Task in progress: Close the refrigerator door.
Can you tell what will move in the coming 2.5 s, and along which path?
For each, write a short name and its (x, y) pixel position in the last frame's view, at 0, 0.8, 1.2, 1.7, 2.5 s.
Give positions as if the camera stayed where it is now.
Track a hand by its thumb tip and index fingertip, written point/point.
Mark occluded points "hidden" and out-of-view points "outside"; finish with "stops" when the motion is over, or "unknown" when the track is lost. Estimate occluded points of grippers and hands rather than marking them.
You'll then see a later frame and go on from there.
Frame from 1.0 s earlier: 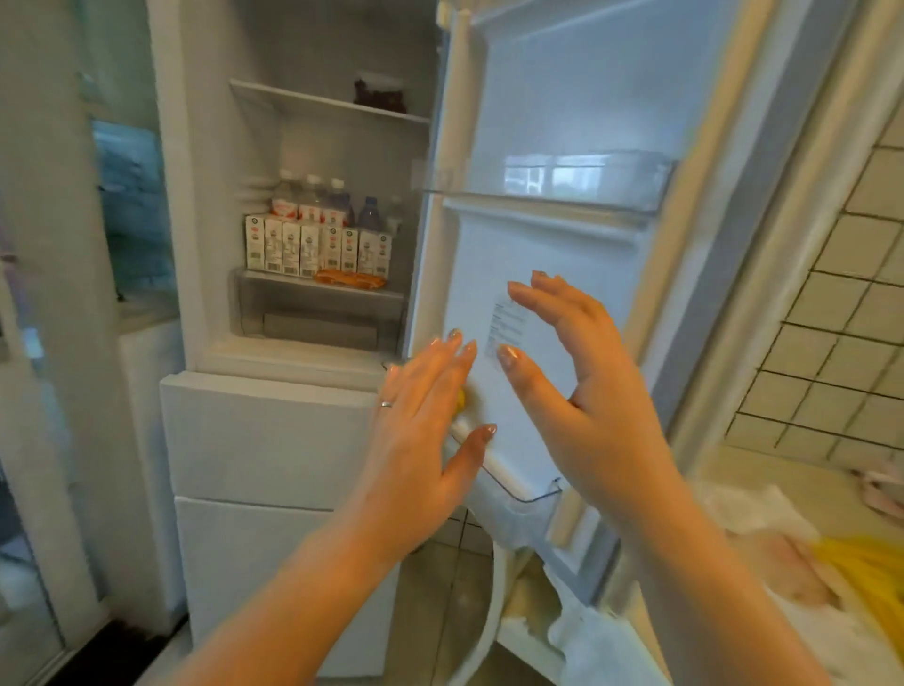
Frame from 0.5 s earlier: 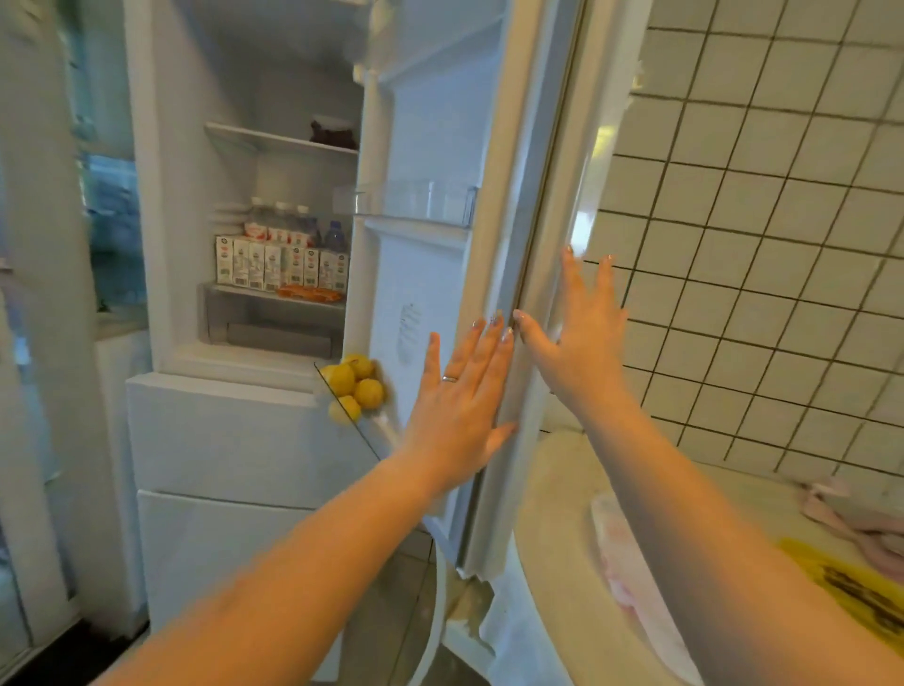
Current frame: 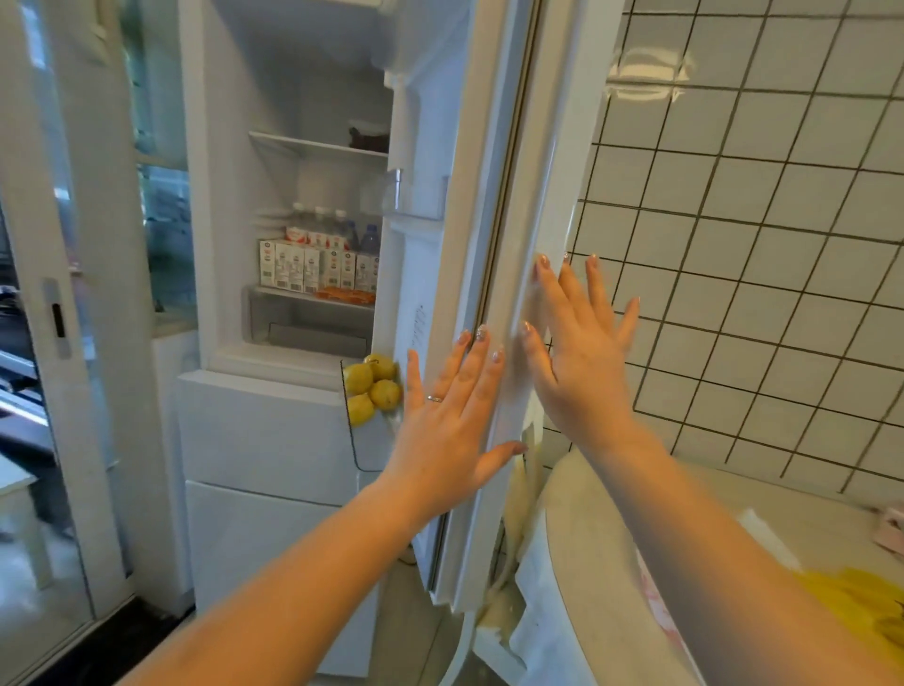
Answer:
white refrigerator door: (494, 276) (229, 195) (228, 182) (250, 193) (267, 194)
left hand: (521, 436)/(489, 340) (121, 347)/(80, 279) (112, 303)/(56, 248) (162, 265)/(144, 242) (190, 261)/(176, 240)
right hand: (525, 317)/(546, 250) (137, 290)/(117, 216) (160, 285)/(112, 221) (198, 265)/(167, 220) (226, 265)/(199, 221)

